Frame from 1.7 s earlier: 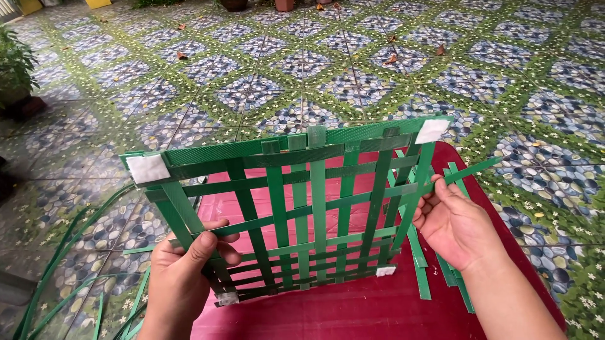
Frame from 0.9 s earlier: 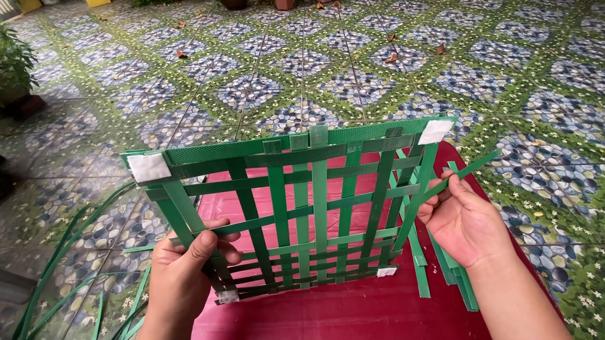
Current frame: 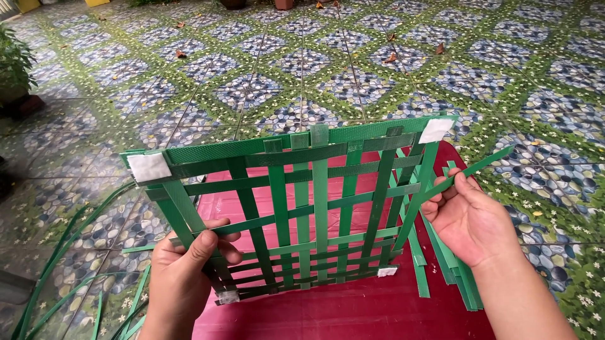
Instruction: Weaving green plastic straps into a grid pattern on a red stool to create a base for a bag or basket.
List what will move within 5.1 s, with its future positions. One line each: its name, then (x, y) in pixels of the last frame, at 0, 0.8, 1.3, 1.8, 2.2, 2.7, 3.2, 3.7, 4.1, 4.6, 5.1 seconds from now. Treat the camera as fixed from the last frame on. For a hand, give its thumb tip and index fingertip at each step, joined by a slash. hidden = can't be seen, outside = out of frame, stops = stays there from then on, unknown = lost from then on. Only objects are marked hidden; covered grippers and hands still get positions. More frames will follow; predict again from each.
woven green strap grid panel: (302, 212) (288, 201) (286, 199) (285, 193) (296, 201) (305, 208) (312, 215) (301, 217) (292, 212) (289, 206) (287, 197)
long green plastic strap: (465, 173) (488, 213) (475, 232) (435, 240) (469, 241) (490, 226) (506, 215) (487, 220) (478, 233) (463, 222) (459, 234)
left hand: (211, 234)/(224, 223) (211, 232)/(221, 221) (212, 233)/(224, 221) (211, 232)/(223, 221) (217, 236)/(227, 225) (221, 241)/(233, 229) (222, 240)/(234, 231) (200, 234)/(166, 210) (209, 215)/(175, 193) (350, 255)/(336, 233) (349, 233)/(336, 227)
right hand: (454, 177)/(454, 172) (455, 194)/(450, 190) (437, 202)/(438, 189) (407, 207)/(413, 197) (418, 205)/(426, 186) (422, 194)/(417, 172) (421, 202)/(408, 182) (397, 216)/(387, 203) (385, 219)/(377, 206) (384, 220)/(394, 208) (375, 225)/(369, 212)

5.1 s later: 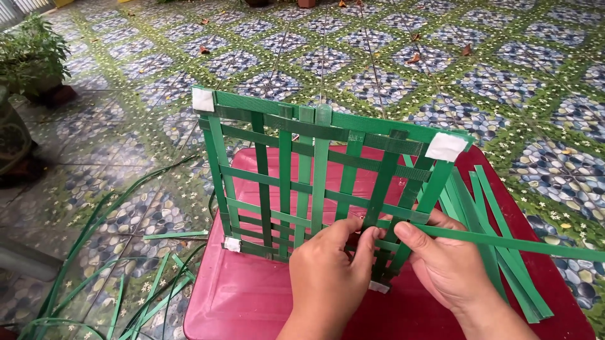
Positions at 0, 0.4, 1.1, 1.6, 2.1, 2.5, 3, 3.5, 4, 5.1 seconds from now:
woven green strap grid panel: (312, 194) (310, 204) (305, 213) (304, 215) (305, 214) (305, 214) (307, 212) (300, 218) (299, 208) (298, 213)
long green plastic strap: (492, 241) (491, 251) (491, 245) (486, 240) (485, 243) (484, 244) (485, 252) (479, 242) (475, 254) (454, 264)
left hand: (375, 233)/(361, 226) (373, 242)/(365, 240) (366, 243)/(364, 243) (364, 243)/(365, 242) (365, 242)/(364, 239) (364, 242)/(363, 239) (365, 242)/(364, 239) (370, 245)/(363, 242) (337, 245)/(318, 223) (340, 241)/(321, 233)
right hand: (400, 227)/(394, 213) (389, 240)/(388, 228) (394, 240)/(392, 224) (403, 233)/(387, 226) (401, 236)/(384, 229) (399, 237)/(384, 229) (398, 241)/(385, 230) (387, 248)/(378, 234) (384, 249)/(380, 233) (414, 258)/(420, 250)

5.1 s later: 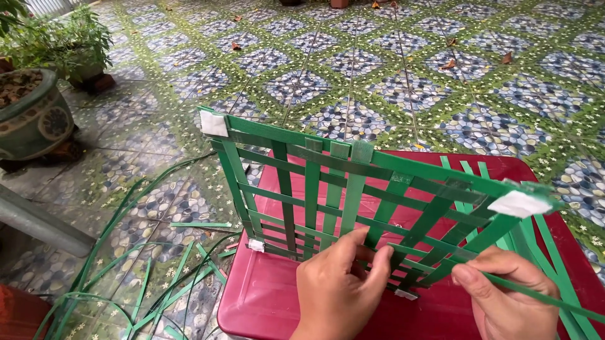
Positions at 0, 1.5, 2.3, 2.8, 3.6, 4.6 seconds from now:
woven green strap grid panel: (340, 215) (348, 213) (325, 214) (327, 209) (348, 222) (379, 232)
long green plastic strap: (506, 283) (470, 305) (475, 292) (474, 285) (489, 269) (512, 301)
left hand: (385, 248)/(367, 237) (376, 252)/(374, 242) (319, 233)/(318, 224) (330, 236)/(327, 224) (349, 246)/(351, 246) (377, 255)/(377, 243)
right hand: (459, 272)/(467, 265) (487, 335)/(487, 302) (486, 307)/(471, 285) (482, 293)/(468, 272) (485, 273)/(468, 255) (460, 288)/(427, 266)

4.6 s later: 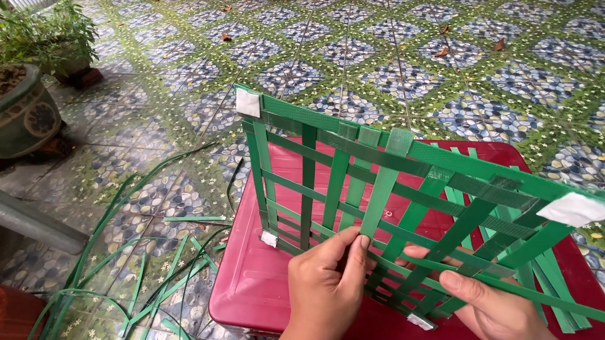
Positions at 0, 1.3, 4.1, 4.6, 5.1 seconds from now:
woven green strap grid panel: (367, 219) (360, 216) (336, 236) stops
long green plastic strap: (496, 283) (492, 272) (410, 317) (411, 317) (403, 315)
left hand: (363, 241)/(364, 230) (357, 240)/(363, 234) (349, 238)/(355, 215) stops
right hand: (447, 272)/(415, 252) (478, 273)/(453, 228) (420, 337)/(415, 268) outside/(444, 267) (454, 339)/(449, 261)

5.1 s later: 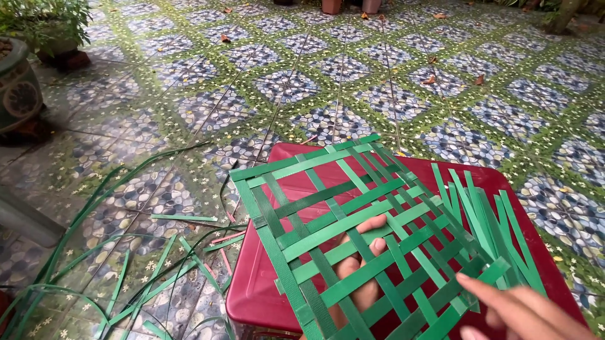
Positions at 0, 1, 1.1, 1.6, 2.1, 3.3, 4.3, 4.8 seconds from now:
woven green strap grid panel: (369, 238) (363, 233) (363, 232) (365, 232) (385, 249) (420, 294) (415, 300) (428, 294)
long green plastic strap: (430, 314) (386, 308) (385, 308) (387, 297) (414, 326) outside outside outside
left hand: (380, 240)/(381, 221) (371, 239)/(377, 220) (371, 238)/(376, 219) (370, 242)/(379, 224) (397, 268)/(403, 248) (419, 331)/(425, 301) (383, 336)/(401, 309) outside/(431, 334)
right hand: (465, 339)/(460, 269) (395, 267)/(383, 244) (392, 269)/(381, 243) (379, 303)/(378, 246) outside/(407, 268) outside/(435, 337) outside (566, 322)/outside

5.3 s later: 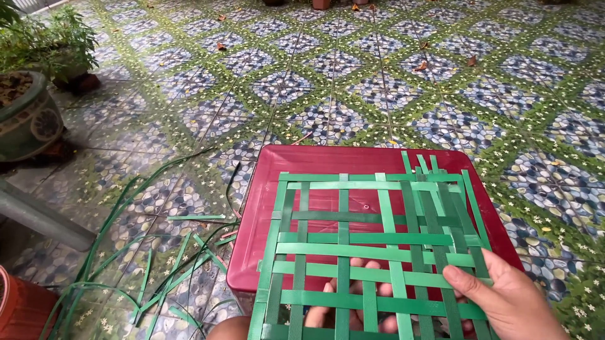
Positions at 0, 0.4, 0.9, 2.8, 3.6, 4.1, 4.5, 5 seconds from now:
woven green strap grid panel: (371, 266) (364, 268) (364, 272) (359, 236) (339, 210) (360, 209) (367, 207) (349, 206)
long green plastic strap: (371, 321) (363, 327) (363, 329) (394, 322) (439, 232) (437, 210) (430, 216) (426, 210)
left hand: (331, 287)/(355, 265) (322, 296)/(350, 273) (320, 315)/(349, 283) unknown
right hand: (446, 261)/(488, 249) (441, 271)/(482, 252) (445, 278)/(489, 258) (408, 208)/(421, 179) (402, 262)/(406, 237) (374, 223)/(377, 209) (369, 177)/(355, 167) (417, 180)/(386, 184)

